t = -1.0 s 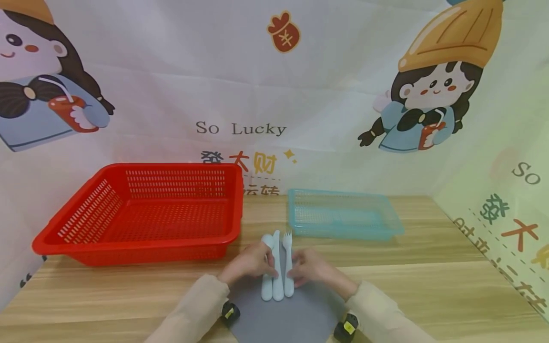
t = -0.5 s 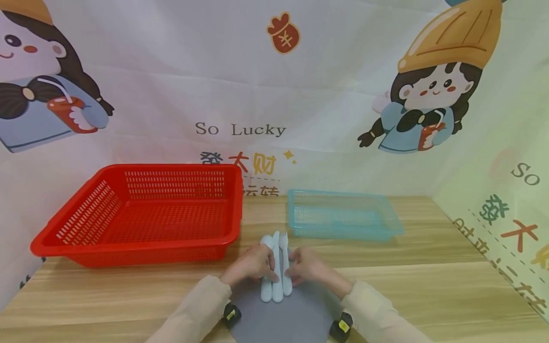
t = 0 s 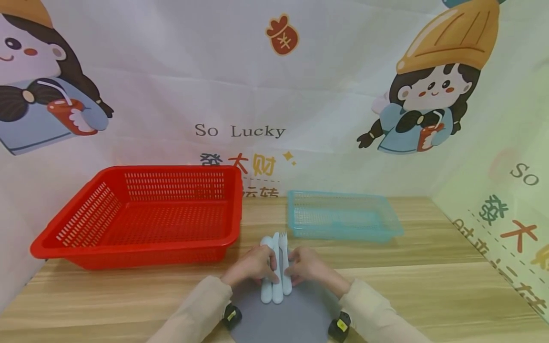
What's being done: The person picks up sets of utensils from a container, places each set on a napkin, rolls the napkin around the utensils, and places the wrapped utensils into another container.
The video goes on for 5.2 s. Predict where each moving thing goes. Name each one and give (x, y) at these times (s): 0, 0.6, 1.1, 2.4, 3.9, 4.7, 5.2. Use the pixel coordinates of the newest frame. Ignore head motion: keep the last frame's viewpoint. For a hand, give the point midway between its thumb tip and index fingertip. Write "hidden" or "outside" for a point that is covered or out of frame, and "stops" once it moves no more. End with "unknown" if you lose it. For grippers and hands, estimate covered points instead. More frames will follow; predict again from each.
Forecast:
gray cloth napkin: (281, 314) (281, 314) (281, 314) (281, 314) (279, 311) (279, 289) (279, 278)
pale blue plastic fork: (286, 263) (284, 263) (284, 263) (282, 241) stops
pale blue plastic spoon: (267, 270) (267, 270) (266, 270) (264, 243) stops
pale blue plastic knife: (277, 269) (277, 268) (277, 269) (276, 238) stops
left hand: (269, 268) (271, 268) (273, 269) (255, 287) (245, 320) (238, 286) (232, 279)
right hand: (279, 260) (280, 260) (280, 264) (299, 295) (305, 306) (307, 284) (308, 275)

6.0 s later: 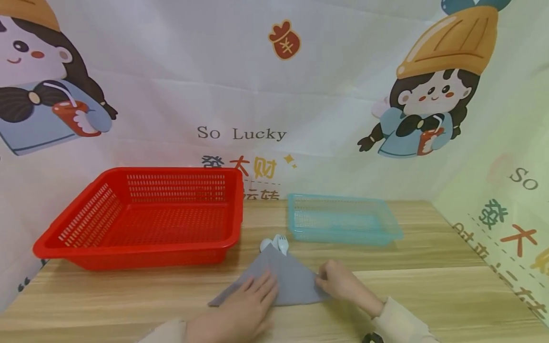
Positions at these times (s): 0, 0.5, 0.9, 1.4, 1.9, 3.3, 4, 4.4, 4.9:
left hand: (269, 293) (271, 302) (271, 302) (268, 302) (261, 304) (287, 304) stops
right hand: (308, 275) (309, 274) (275, 281) (274, 294) (279, 298) (284, 303) (303, 307) (308, 286) (302, 282)

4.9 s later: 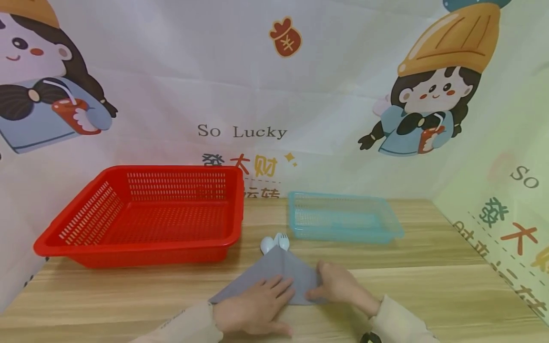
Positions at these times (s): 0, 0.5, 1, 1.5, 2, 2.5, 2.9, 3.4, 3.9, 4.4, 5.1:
gray cloth napkin: (280, 272) (281, 271) (280, 271) (276, 268) (274, 265) (275, 265) (271, 274) stops
right hand: (302, 280) (302, 280) (299, 274) (289, 269) (280, 266) (272, 267) (268, 278) (268, 288) (267, 299) (264, 309) (270, 313)

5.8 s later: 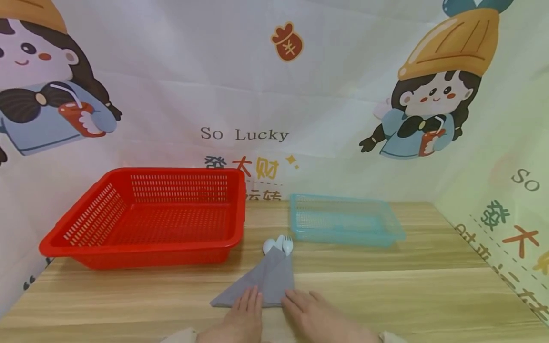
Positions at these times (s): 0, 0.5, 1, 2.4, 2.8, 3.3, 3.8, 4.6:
gray cloth napkin: (270, 280) (269, 277) (269, 277) (272, 271) (273, 270) (275, 269) stops
right hand: (274, 312) (267, 297) (270, 293) (270, 292) (270, 293) (270, 291) (270, 294) (272, 281)

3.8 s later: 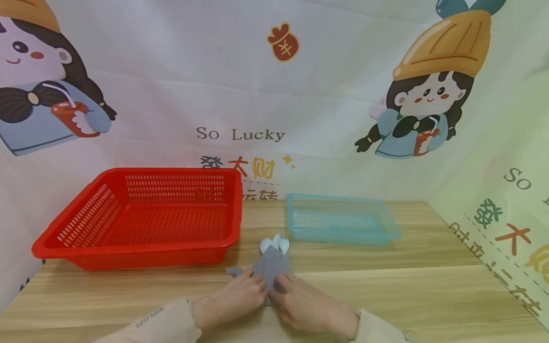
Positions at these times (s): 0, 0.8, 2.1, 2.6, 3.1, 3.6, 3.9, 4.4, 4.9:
left hand: (256, 284) (262, 281) (259, 288) (264, 285) (268, 281) (266, 280) (269, 288) (270, 289) (255, 278)
right hand: (267, 293) (268, 281) (270, 286) (270, 285) (269, 274) (277, 278) (279, 281) stops

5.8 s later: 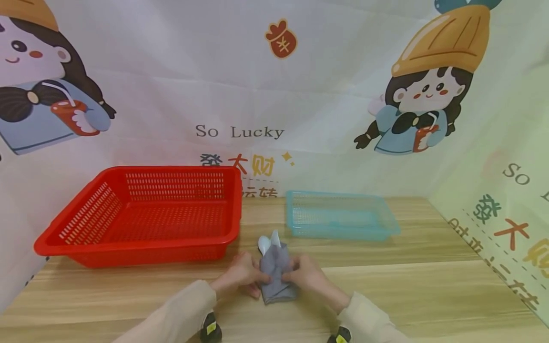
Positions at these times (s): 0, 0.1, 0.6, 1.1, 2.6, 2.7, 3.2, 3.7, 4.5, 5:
gray cloth napkin: (276, 274) (276, 274) (277, 274) (278, 274) (275, 245) (273, 241) (269, 237) (268, 238) stops
pale blue plastic fork: (278, 240) (277, 240) (278, 237) (281, 231) (280, 203) (276, 200) (268, 195) (267, 197) (260, 198) (261, 197)
pale blue plastic spoon: (263, 244) (263, 244) (266, 241) (270, 234) (260, 207) (256, 204) (247, 200) (243, 206) (238, 207) (238, 207)
pale blue plastic knife: (274, 237) (274, 237) (273, 235) (274, 227) (267, 197) (262, 195) (253, 190) (250, 195) stops
left hand: (261, 272) (261, 273) (262, 273) (262, 268) (275, 239) (273, 236) (267, 229) (264, 226) (261, 220) (262, 222)
right hand: (279, 269) (279, 268) (280, 261) (277, 263) (280, 243) (281, 244) (277, 251) stops

